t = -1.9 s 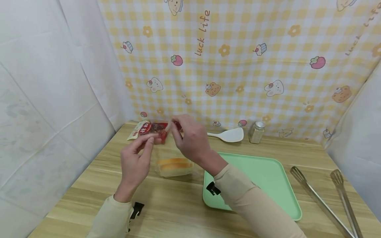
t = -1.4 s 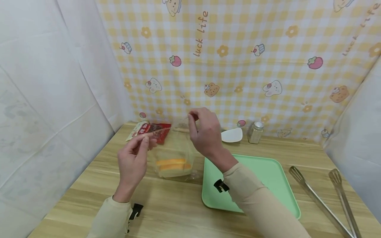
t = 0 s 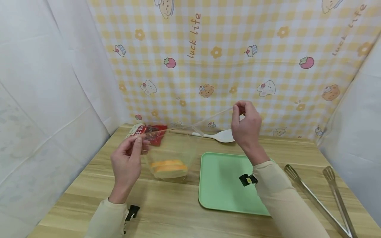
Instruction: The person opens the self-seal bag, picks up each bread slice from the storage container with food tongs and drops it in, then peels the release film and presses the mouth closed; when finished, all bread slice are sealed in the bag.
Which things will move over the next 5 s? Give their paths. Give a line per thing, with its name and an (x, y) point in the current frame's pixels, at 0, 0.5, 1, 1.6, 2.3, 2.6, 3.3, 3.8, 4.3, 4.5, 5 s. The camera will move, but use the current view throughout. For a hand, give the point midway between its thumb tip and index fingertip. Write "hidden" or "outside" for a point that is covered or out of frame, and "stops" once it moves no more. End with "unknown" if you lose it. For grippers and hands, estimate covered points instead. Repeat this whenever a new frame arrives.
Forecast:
thin clear release film strip: (213, 117) (219, 116) (227, 118) (251, 130) (312, 158) (328, 198) (312, 207) (312, 213) (313, 219) stops
left hand: (139, 138) (135, 136) (135, 135) (132, 135) (134, 135) (135, 135) (136, 135) (135, 135) (136, 136) (135, 136) (121, 133)
right hand: (235, 105) (244, 103) (256, 105) (275, 111) (314, 144) (317, 166) (294, 172) (251, 152) (184, 141) (183, 139) (194, 134)

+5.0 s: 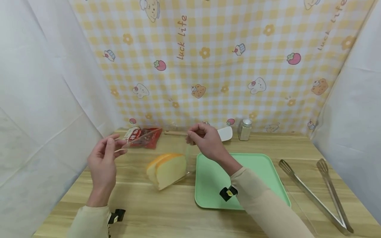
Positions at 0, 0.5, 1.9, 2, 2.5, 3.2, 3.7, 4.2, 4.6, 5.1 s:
left hand: (111, 137) (131, 142) (126, 138) (125, 138) (123, 138) (122, 142) (122, 143) (123, 142) (126, 143) (126, 140)

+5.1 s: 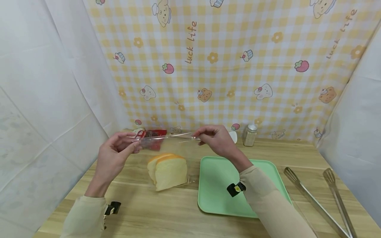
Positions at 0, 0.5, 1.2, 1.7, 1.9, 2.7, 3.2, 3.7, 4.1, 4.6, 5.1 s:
clear self-seal bag with bread slices: (167, 163) (167, 163) (168, 163) (168, 163) (168, 162) (167, 164) (168, 164) (166, 163) (166, 162) (166, 160) (164, 154)
left hand: (134, 140) (133, 139) (136, 141) (137, 141) (137, 142) (136, 141) (136, 141) (133, 140) (136, 148) (137, 159) (134, 147)
right hand: (193, 136) (192, 137) (179, 129) (142, 149) (143, 148) (176, 144) (189, 139) (191, 136) (189, 156) (189, 153) (188, 145)

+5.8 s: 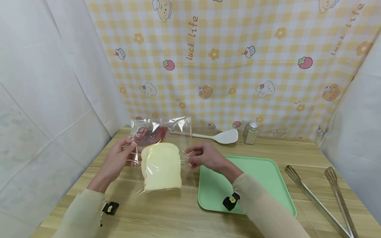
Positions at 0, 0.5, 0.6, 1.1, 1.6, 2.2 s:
clear self-seal bag with bread slices: (162, 158) (164, 165) (165, 166) (168, 174) (167, 181) (167, 182)
left hand: (133, 145) (142, 151) (143, 152) (149, 161) (150, 167) (150, 168)
right hand: (184, 158) (186, 169) (187, 172) (190, 181) (191, 186) (193, 188)

